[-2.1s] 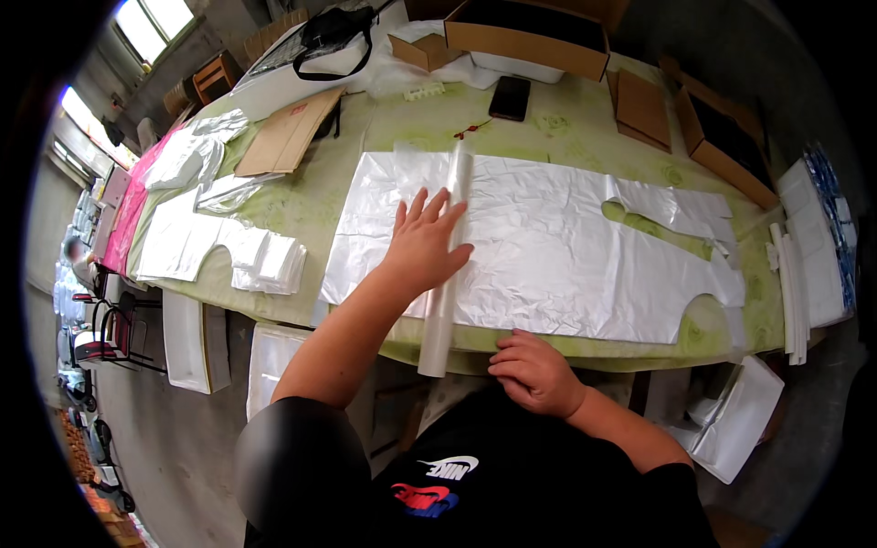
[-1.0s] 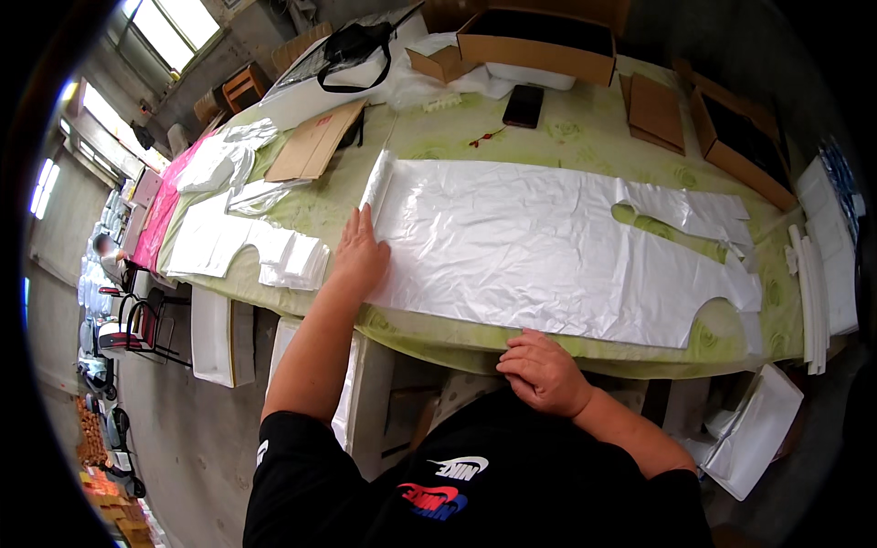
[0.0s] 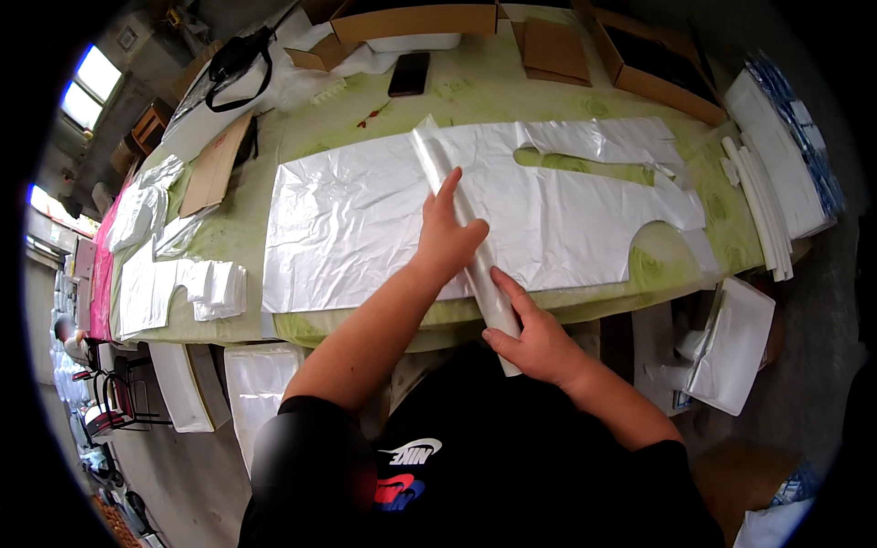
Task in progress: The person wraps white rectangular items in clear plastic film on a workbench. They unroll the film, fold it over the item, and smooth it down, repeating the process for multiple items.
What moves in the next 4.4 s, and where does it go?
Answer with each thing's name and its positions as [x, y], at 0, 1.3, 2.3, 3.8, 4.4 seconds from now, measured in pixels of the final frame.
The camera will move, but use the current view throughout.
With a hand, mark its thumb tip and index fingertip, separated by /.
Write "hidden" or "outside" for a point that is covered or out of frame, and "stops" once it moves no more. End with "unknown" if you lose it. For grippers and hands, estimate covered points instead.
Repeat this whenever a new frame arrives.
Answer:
white plastic tube: [467, 247] [478, 253] [485, 240] [486, 238] [558, 324]
translucent plastic apron sheet: [462, 230] [474, 244] [478, 229] [478, 227] [489, 230]
left hand: [477, 225]/[452, 171] [478, 203]/[453, 160] [426, 151]/[427, 152] [432, 152]/[437, 148] [433, 160]/[432, 156]
right hand: [487, 335]/[494, 270] [502, 352]/[510, 279] [531, 344]/[529, 277] [523, 343]/[535, 268] [618, 447]/[627, 407]

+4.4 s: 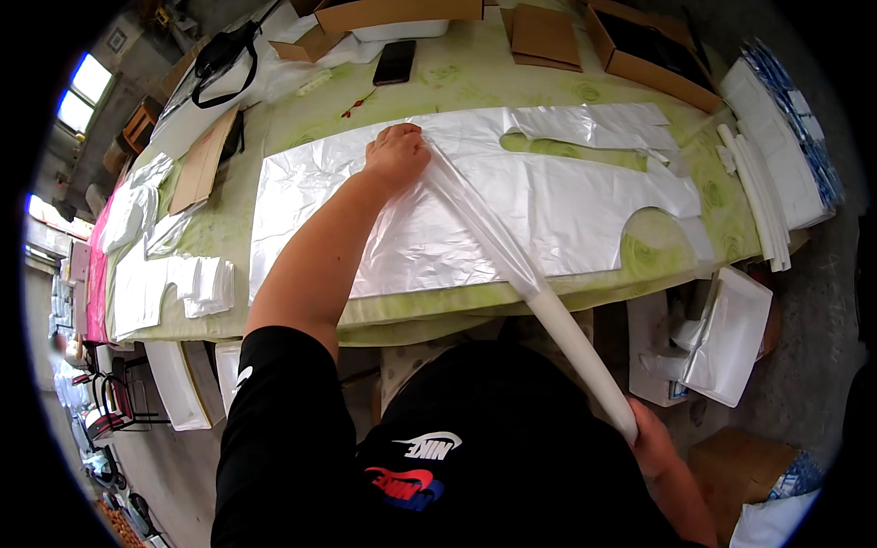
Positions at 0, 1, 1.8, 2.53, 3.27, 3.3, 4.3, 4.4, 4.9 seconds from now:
white plastic tube: [551, 315] [530, 182] [566, 185] stops
translucent plastic apron sheet: [480, 219] [475, 232] [479, 237] [488, 222] [478, 214] [478, 214] [479, 249] [485, 267] [493, 266]
left hand: [422, 149]/[421, 145] [459, 314]/[496, 284] [455, 304]/[483, 254] [474, 286]/[467, 216] [475, 262]/[456, 196] [478, 263]/[465, 196] [492, 299]/[477, 227] [484, 331]/[497, 258] [463, 296]/[478, 275]
right hand: [614, 441]/[623, 400] [590, 242]/[599, 206] [539, 293]/[525, 253] [510, 272]/[509, 265] [496, 215]/[506, 220] [496, 215]/[506, 219] [502, 256]/[505, 238] [508, 304]/[506, 281] [524, 295]/[512, 277]

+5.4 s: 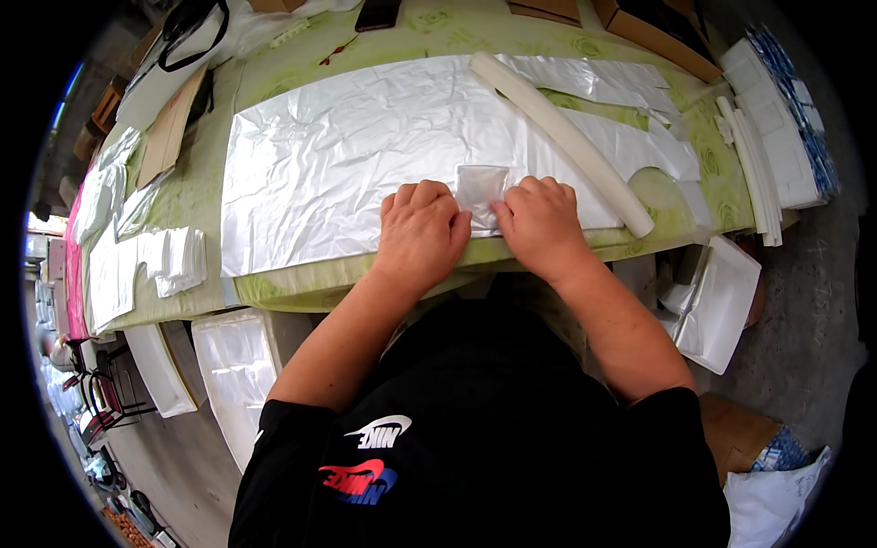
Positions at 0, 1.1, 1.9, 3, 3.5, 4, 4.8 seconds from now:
white plastic tube: [569, 140] [569, 140] [569, 140] [569, 140] [556, 142] [523, 172] [511, 175]
translucent plastic apron sheet: [482, 199] [443, 285] [431, 277] [192, 251] [176, 255] stops
left hand: [463, 216]/[452, 217] [433, 274]/[447, 271] [410, 275]/[398, 253] [199, 248]/[191, 229] [323, 216]/[314, 187] [561, 189]/[564, 174] [450, 164]/[430, 127]
right hand: [498, 207]/[514, 213] [461, 282]/[451, 242] [445, 262]/[445, 228] [449, 266]/[447, 255] [602, 218]/[605, 172] [562, 246]/[570, 213] [593, 112]/[596, 94]

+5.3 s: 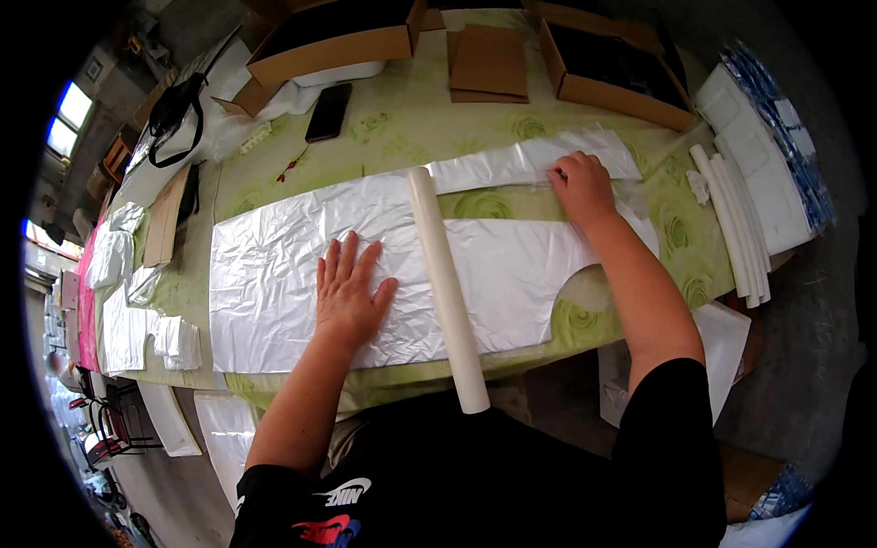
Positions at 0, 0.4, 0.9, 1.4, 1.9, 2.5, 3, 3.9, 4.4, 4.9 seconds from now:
white plastic tube: [447, 290] [447, 290] [447, 290] [447, 290] [447, 290] [447, 290] [447, 290] [389, 298] [352, 301] [353, 304]
translucent plastic apron sheet: [411, 271] [411, 271] [407, 260] [404, 260] [416, 256] [443, 255] [409, 255] [397, 254] [395, 250] [368, 253]
left hand: [389, 283]/[373, 245] [379, 277]/[364, 240] [522, 320]/[517, 296] [514, 285]/[509, 277] [523, 282]/[516, 255] [434, 212]/[427, 178] [350, 277]/[343, 242] [405, 308]/[403, 288] [359, 339]/[347, 300] [357, 335]/[346, 298]
right hand: [554, 176]/[556, 172] [556, 251]/[561, 246] [540, 378]/[545, 372] [528, 364]/[534, 359] [562, 247]/[575, 205] [607, 238]/[634, 215] [596, 236]/[603, 218] [430, 312]/[425, 290] [390, 211]/[403, 167] [349, 315]/[323, 272]

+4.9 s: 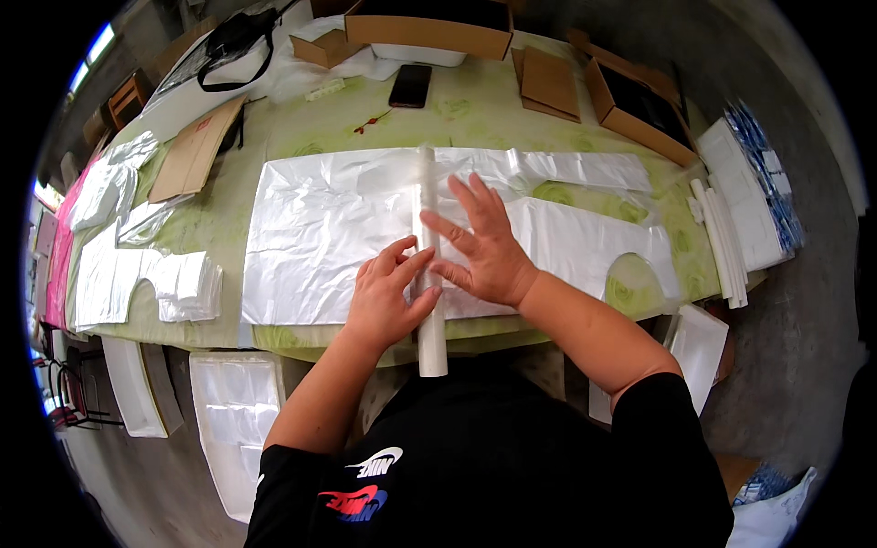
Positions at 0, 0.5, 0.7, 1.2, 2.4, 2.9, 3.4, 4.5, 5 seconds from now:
white plastic tube: [429, 260] [430, 257] [429, 259] [426, 259] [423, 258] [401, 259] [344, 260] [255, 256] [417, 249]
translucent plastic apron sheet: [418, 226] [423, 231] [421, 231] [422, 231] [384, 234] [380, 239] [337, 238] [262, 231] [411, 226]
left hand: [433, 291]/[429, 252] [434, 288]/[430, 250] [435, 288]/[427, 249] [431, 288]/[426, 251] [377, 284]/[368, 268] [381, 224]/[398, 232] [343, 258]/[338, 247] [269, 242]/[236, 211] [433, 241]/[385, 189]
right hand: [433, 267]/[423, 218] [562, 211]/[565, 192] [575, 217]/[581, 195] [503, 232]/[512, 199] [394, 281]/[384, 251] [394, 319]/[384, 316] [383, 350]/[370, 347] [423, 368]/[415, 364] [435, 346]/[430, 279]

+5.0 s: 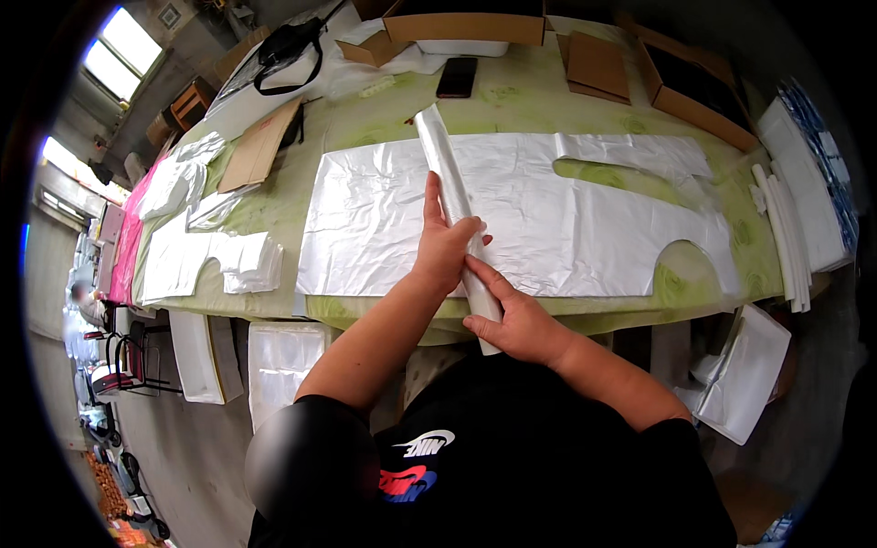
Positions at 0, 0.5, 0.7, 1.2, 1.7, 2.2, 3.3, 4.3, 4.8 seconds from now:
white plastic tube: [458, 230] [507, 259] [512, 258] [517, 261] [579, 330] [612, 394] [598, 199] stops
translucent plastic apron sheet: [452, 208] [500, 243] [505, 242] [509, 248] [519, 250] [524, 235] [541, 261] [546, 252] [547, 289]
left hand: [475, 223]/[433, 176] [481, 154]/[476, 134] [475, 160]/[453, 140] [461, 158]/[461, 159] [468, 174]/[459, 161] [506, 148]/[495, 126] [512, 321]/[542, 285] [546, 282]/[545, 227] [528, 326]/[550, 278]
right hand: [468, 323]/[469, 259] [533, 348]/[523, 288] [538, 351]/[537, 283] [544, 354]/[550, 280] [620, 431]/[628, 369] [638, 468]/[644, 436] [601, 290]/[593, 251] [553, 252]/[558, 248] [557, 331]/[560, 302]

